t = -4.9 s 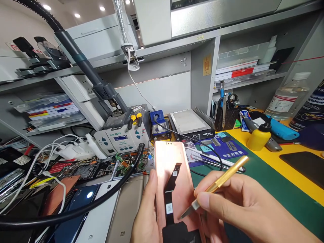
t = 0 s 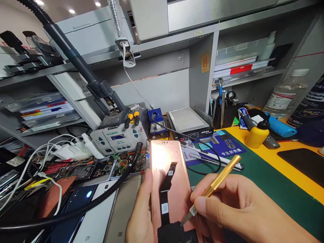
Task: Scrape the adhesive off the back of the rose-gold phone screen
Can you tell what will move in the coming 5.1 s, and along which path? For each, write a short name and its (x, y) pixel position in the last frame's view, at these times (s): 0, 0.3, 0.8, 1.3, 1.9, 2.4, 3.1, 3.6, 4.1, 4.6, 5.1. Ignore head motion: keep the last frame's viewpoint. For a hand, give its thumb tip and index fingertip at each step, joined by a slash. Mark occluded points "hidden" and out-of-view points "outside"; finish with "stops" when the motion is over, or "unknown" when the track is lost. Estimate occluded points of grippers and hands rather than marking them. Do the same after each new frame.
gold-handled craft knife: (212, 188) (212, 188) (213, 186) (214, 187) (215, 187) (216, 187) (217, 187) (217, 185) (218, 186) stops
left hand: (163, 165)/(175, 153) (161, 164)/(177, 155) (157, 173)/(168, 161) (150, 174)/(164, 164) (155, 175)/(165, 168) (152, 173)/(164, 167) (149, 174)/(165, 167) (153, 168)/(167, 170) (154, 167)/(167, 160) (154, 171)/(169, 169) (154, 169)/(168, 166)
right hand: (185, 196)/(190, 213) (186, 196)/(191, 214) (188, 192)/(197, 212) (187, 199)/(199, 209) (189, 198)/(202, 212) (191, 193)/(201, 212) (192, 192)/(202, 212) (191, 188)/(201, 207) (192, 193)/(205, 208) (193, 196)/(203, 206) (195, 197)/(206, 208)

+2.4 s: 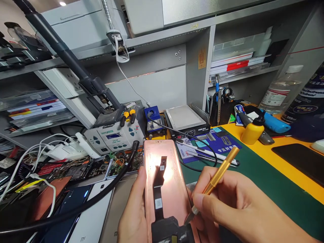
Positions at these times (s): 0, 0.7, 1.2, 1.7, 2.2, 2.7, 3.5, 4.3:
left hand: (148, 172)/(161, 165) (145, 172)/(161, 165) (149, 166)/(163, 168) (149, 165)/(164, 158) (149, 169)/(165, 167) (150, 167)/(165, 164) (157, 173)/(164, 165) (155, 169)/(167, 163)
right hand: (187, 191)/(197, 209) (187, 190)/(197, 209) (187, 186)/(197, 204) (188, 191)/(201, 205) (188, 194)/(198, 203) (191, 194)/(201, 205) (190, 197)/(201, 205) (190, 196)/(199, 210)

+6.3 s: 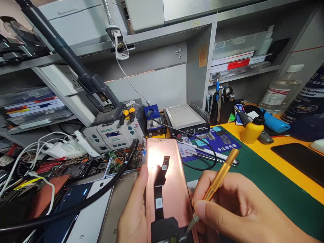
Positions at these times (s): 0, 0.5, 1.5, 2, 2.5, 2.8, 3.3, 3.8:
rose-gold phone screen: (167, 192) (167, 192) (131, 181) (112, 176) outside outside (156, 205) (190, 217)
gold-handled craft knife: (211, 192) (211, 192) (225, 160) (228, 139) (228, 150) (235, 151) (207, 181) (212, 165)
right hand: (187, 195)/(197, 218) (185, 205)/(197, 217) (200, 158)/(211, 177) (199, 140)/(194, 147) (203, 149)/(200, 166) (213, 152)/(214, 178) (196, 228)/(223, 214) (216, 197)/(246, 195)

